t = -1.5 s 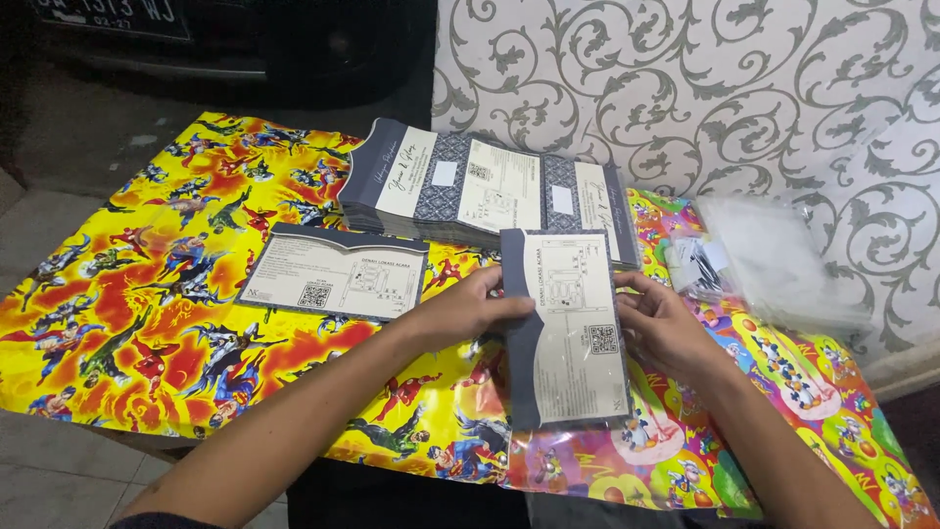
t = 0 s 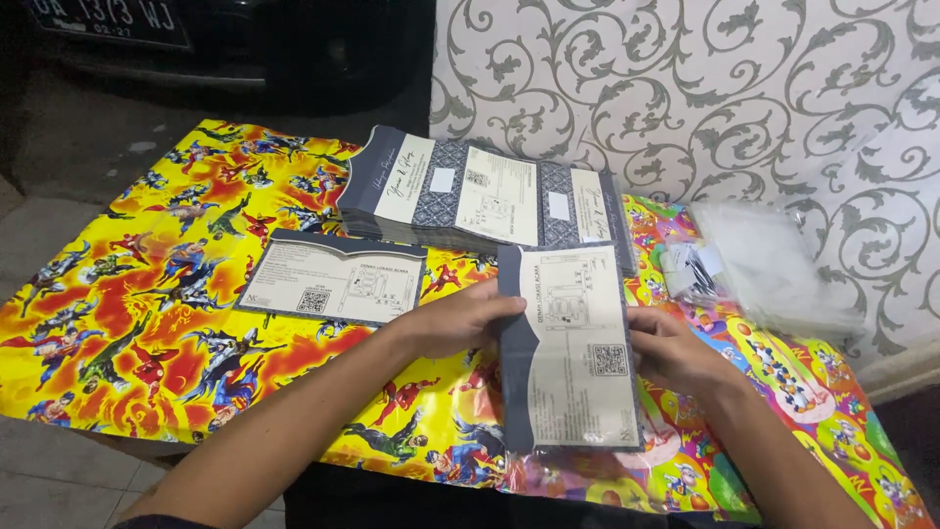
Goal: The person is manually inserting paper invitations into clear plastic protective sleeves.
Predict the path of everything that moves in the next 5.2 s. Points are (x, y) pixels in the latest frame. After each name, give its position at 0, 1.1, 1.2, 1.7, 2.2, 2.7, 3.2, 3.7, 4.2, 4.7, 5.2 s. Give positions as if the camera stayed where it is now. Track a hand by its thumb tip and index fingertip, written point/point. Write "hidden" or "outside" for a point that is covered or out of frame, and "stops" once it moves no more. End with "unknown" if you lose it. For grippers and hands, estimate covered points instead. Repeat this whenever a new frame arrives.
navy and cream folded invitation: (570, 348) (565, 325) (564, 328) (562, 340) (565, 339) (596, 283) (601, 286) (576, 313) (560, 326) (540, 368) (537, 402)
clear plastic sleeve: (573, 404) (544, 387) (543, 390) (535, 393) (545, 390) (558, 321) (567, 322) (552, 351) (535, 366) (532, 402) (534, 420)
left hand: (533, 304)/(533, 303) (533, 325)/(532, 291) (533, 328)/(533, 288) (531, 327)/(531, 284) (533, 328)/(532, 288) (538, 333)/(524, 291) (535, 321)/(528, 304) (530, 303)/(533, 305) (527, 310)/(521, 311) (518, 285)/(510, 260) (520, 307)/(525, 291)
right hand: (624, 329)/(609, 343) (611, 312)/(646, 240) (613, 320)/(636, 248) (624, 313)/(636, 271) (617, 297)/(626, 260) (660, 270)/(686, 237) (667, 268)/(694, 233) (642, 287)/(656, 249) (629, 300)/(640, 260) (603, 344)/(592, 273) (614, 354)/(584, 303)

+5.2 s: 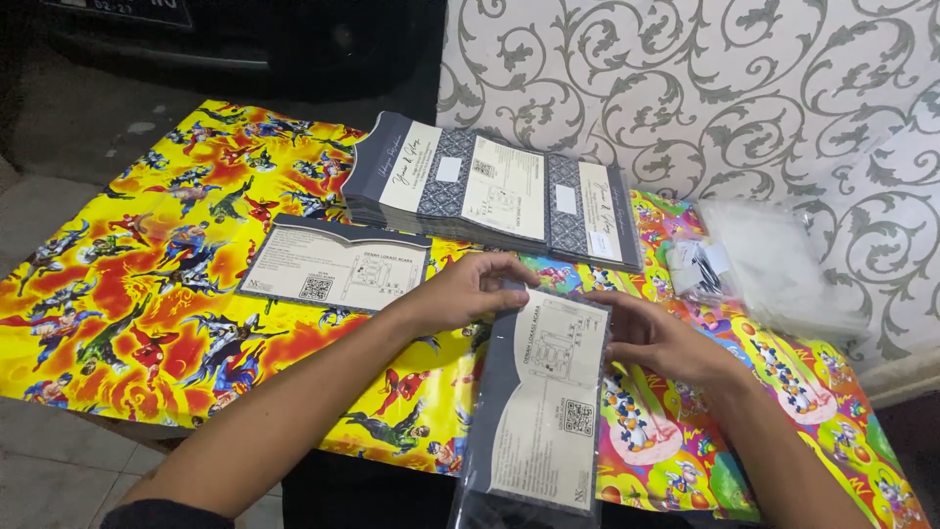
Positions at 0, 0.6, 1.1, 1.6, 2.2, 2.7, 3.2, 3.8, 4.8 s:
navy and cream folded invitation: (540, 397) (570, 421) (591, 430) (585, 434) (582, 433) (577, 425) (570, 433) (564, 435) (556, 442)
clear plastic sleeve: (538, 414) (570, 427) (591, 433) (585, 434) (582, 433) (577, 425) (570, 433) (564, 435) (556, 442)
left hand: (527, 301)/(532, 284) (537, 321)/(539, 314) (529, 343)/(545, 328) (525, 348)/(542, 337) (522, 345)/(542, 327) (528, 319)/(522, 318) (544, 357)/(531, 341) (543, 331)/(523, 330) (551, 368)/(538, 339)
right hand: (619, 350)/(589, 298) (616, 323)/(601, 290) (616, 326)/(597, 314) (610, 334)/(581, 325) (603, 327)/(574, 324) (600, 331)/(565, 315) (596, 332)/(577, 308) (701, 275)/(701, 265) (590, 334)/(580, 323)

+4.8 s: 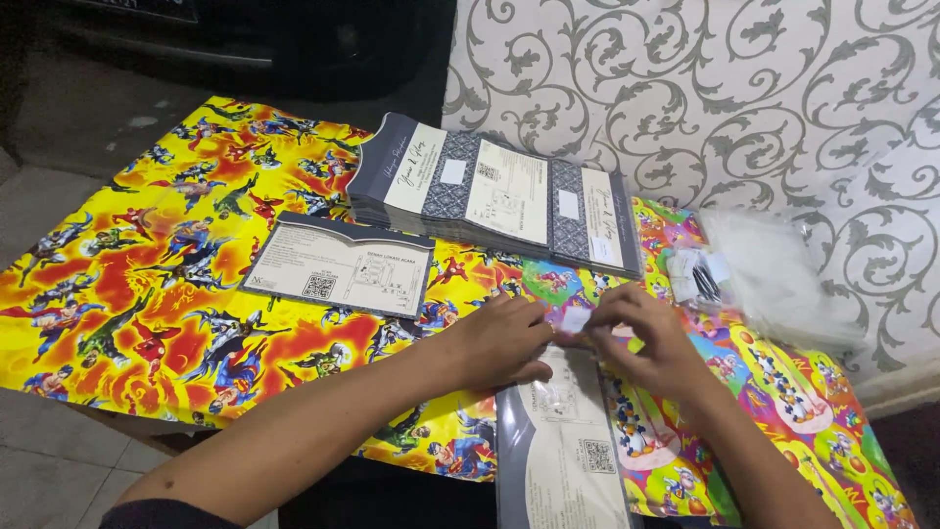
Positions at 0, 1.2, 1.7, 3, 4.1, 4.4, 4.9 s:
navy and cream folded invitation: (558, 444) (537, 454) (537, 453) (542, 447) (545, 443) stops
clear plastic sleeve: (558, 444) (537, 454) (537, 453) (542, 447) (545, 443) stops
small white sticker label: (576, 319) (584, 325) (589, 322) (587, 330) (595, 315) (584, 315) hidden
left hand: (554, 370)/(542, 341) (543, 377)/(550, 348) (549, 376)/(557, 349) (553, 365)/(566, 355) (559, 358)/(566, 343) (559, 359)/(569, 328) (547, 341)/(564, 326)
right hand: (594, 338)/(584, 326) (602, 331)/(589, 322) (613, 318)/(602, 303) (610, 323)/(601, 311) (611, 329)/(596, 309) (607, 323)/(598, 304) (588, 351)/(572, 319)

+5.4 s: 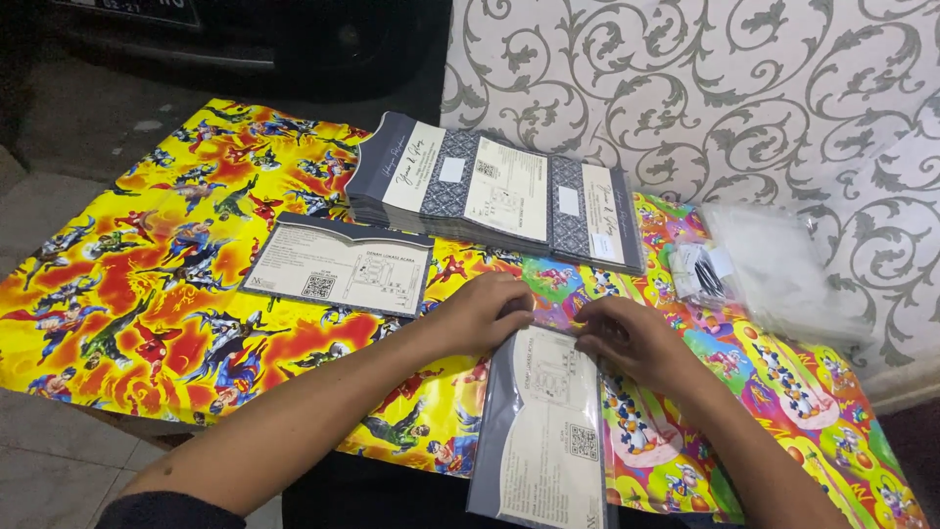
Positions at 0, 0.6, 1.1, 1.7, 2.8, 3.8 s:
navy and cream folded invitation: (540, 426) (535, 424) (533, 426) (540, 424) (558, 412) (609, 213)
clear plastic sleeve: (540, 426) (535, 424) (533, 426) (540, 424) (558, 412) (609, 213)
left hand: (526, 318)/(530, 311) (520, 325)/(527, 310) (529, 354)/(526, 338) (538, 336)/(529, 330) (523, 342)/(510, 324) (519, 251)/(532, 271)
right hand: (593, 344)/(575, 319) (593, 349)/(578, 340) (587, 359)/(578, 348) (601, 347)/(586, 335) (609, 344)/(580, 326) (650, 268)/(638, 279)

